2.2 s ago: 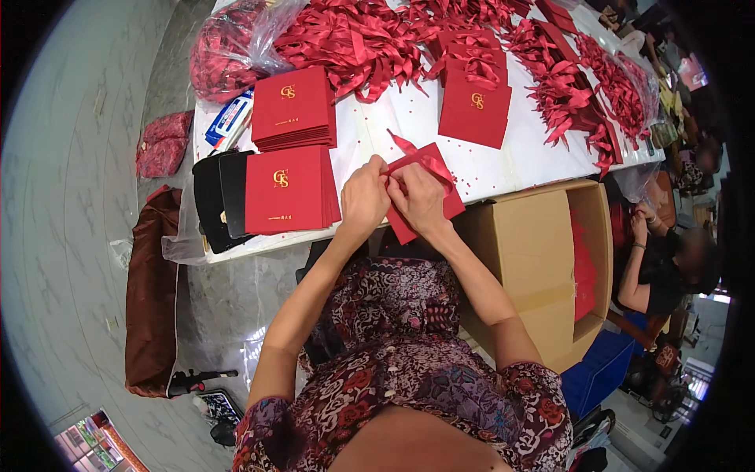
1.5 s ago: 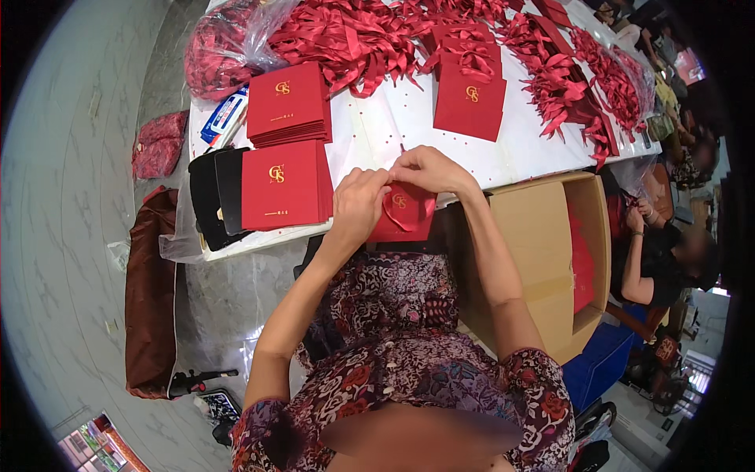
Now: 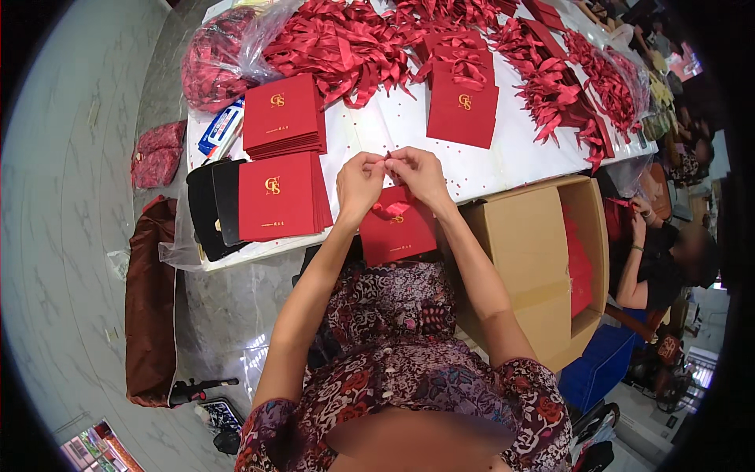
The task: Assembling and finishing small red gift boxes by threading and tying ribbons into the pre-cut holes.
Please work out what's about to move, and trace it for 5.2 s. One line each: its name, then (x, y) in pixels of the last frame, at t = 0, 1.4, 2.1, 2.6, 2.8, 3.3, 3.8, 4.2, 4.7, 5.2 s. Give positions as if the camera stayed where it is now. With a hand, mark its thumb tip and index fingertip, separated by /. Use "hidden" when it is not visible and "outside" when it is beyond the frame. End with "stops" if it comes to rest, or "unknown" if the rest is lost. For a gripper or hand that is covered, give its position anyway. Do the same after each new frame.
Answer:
red paper gift bag with gold logo: (396, 227) (383, 215) (375, 211) (372, 201) (372, 194) (372, 194) (378, 194) (380, 198) (384, 208) (378, 210)
red satin ribbon: (392, 209) (425, 168) (352, 132) stops
red satin ribbon: hidden hidden hidden (375, 95) (387, 125) (390, 145) (423, 176) (443, 170) (444, 174) (425, 209)
left hand: (380, 162)/(380, 162) (381, 233)/(381, 221) (390, 231)/(392, 199) (409, 231)/(389, 188) (394, 195)/(382, 176) (380, 176)/(385, 173) (376, 181)/(371, 161) (381, 179)/(373, 154) (381, 177)/(378, 163) (390, 187)/(393, 177)
right hand: (388, 164)/(388, 161) (410, 138)/(407, 142) (384, 110)/(377, 99) (386, 121)/(390, 118) (401, 161)/(405, 157) (393, 190)/(397, 179) (455, 165)/(447, 157) (396, 172)/(401, 172) (389, 171)/(399, 170) (403, 172)/(406, 173)

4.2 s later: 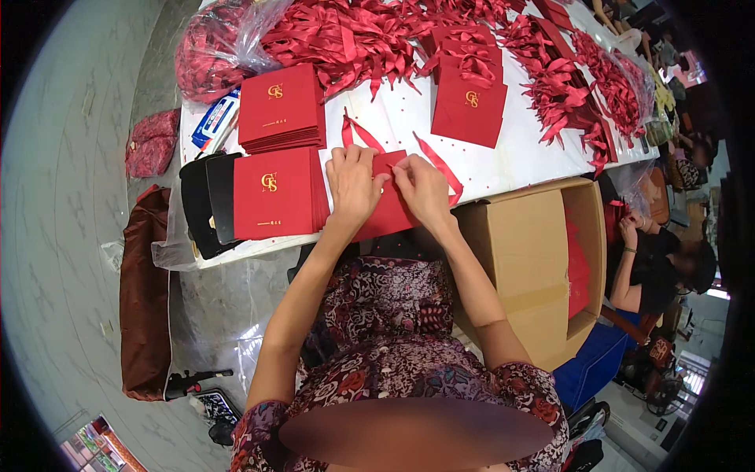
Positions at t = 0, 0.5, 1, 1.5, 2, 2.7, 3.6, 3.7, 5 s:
red satin ribbon: (446, 169) (446, 172) (426, 209) (414, 191) (409, 162) (412, 160) (388, 155) (391, 156) (432, 183)
left hand: (380, 175)/(374, 150) (381, 174)/(378, 159) (390, 185)/(393, 175) (406, 192)/(403, 184) (386, 174)/(385, 164) (396, 185)/(404, 175) (385, 175)/(385, 167) (385, 187)/(385, 174) (365, 182)/(364, 174)
right hand: (397, 170)/(402, 170) (390, 168)/(400, 167) (405, 169)/(407, 170) (396, 159)/(400, 166) (423, 149)/(437, 156) (411, 143)/(420, 142) (387, 162)/(382, 156) (400, 156)/(393, 152) (381, 182)/(386, 182)

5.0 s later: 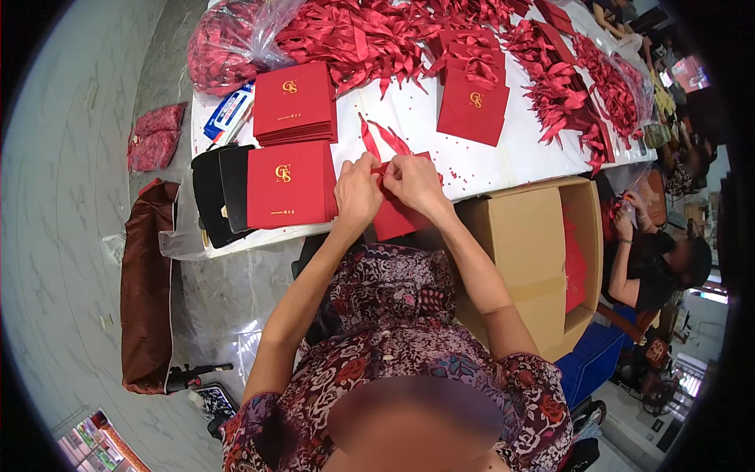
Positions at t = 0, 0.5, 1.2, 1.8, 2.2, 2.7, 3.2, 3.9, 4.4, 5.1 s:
red paper gift bag with gold logo: (399, 198) (404, 196) (400, 205) (399, 202) (390, 199) (390, 196) (402, 183) (399, 165) (472, 110) (482, 105)
red satin ribbon: (376, 135) (376, 135) (376, 135) (376, 135) (376, 135) (376, 135) (376, 135) (403, 99) hidden hidden
red satin ribbon: (438, 178) (435, 171) (418, 205) (401, 195) (394, 192) (395, 192) (405, 172) (401, 129) hidden hidden
left hand: (374, 175)/(374, 168) (381, 173)/(372, 169) (389, 178)/(383, 173) (378, 164)/(370, 157) (381, 146)/(374, 139) (385, 141)/(381, 143) (389, 169)/(382, 151) (380, 153)/(371, 140) (378, 203)/(379, 189) (328, 204)/(317, 184)
right hand: (389, 176)/(394, 176) (387, 174)/(390, 168) (383, 166)/(382, 172) (386, 141)/(394, 139) (394, 135)/(399, 139) (391, 133)/(388, 132) (415, 115)/(412, 115) (415, 168)/(437, 143) (468, 116)/(507, 101) (448, 115)/(478, 91)

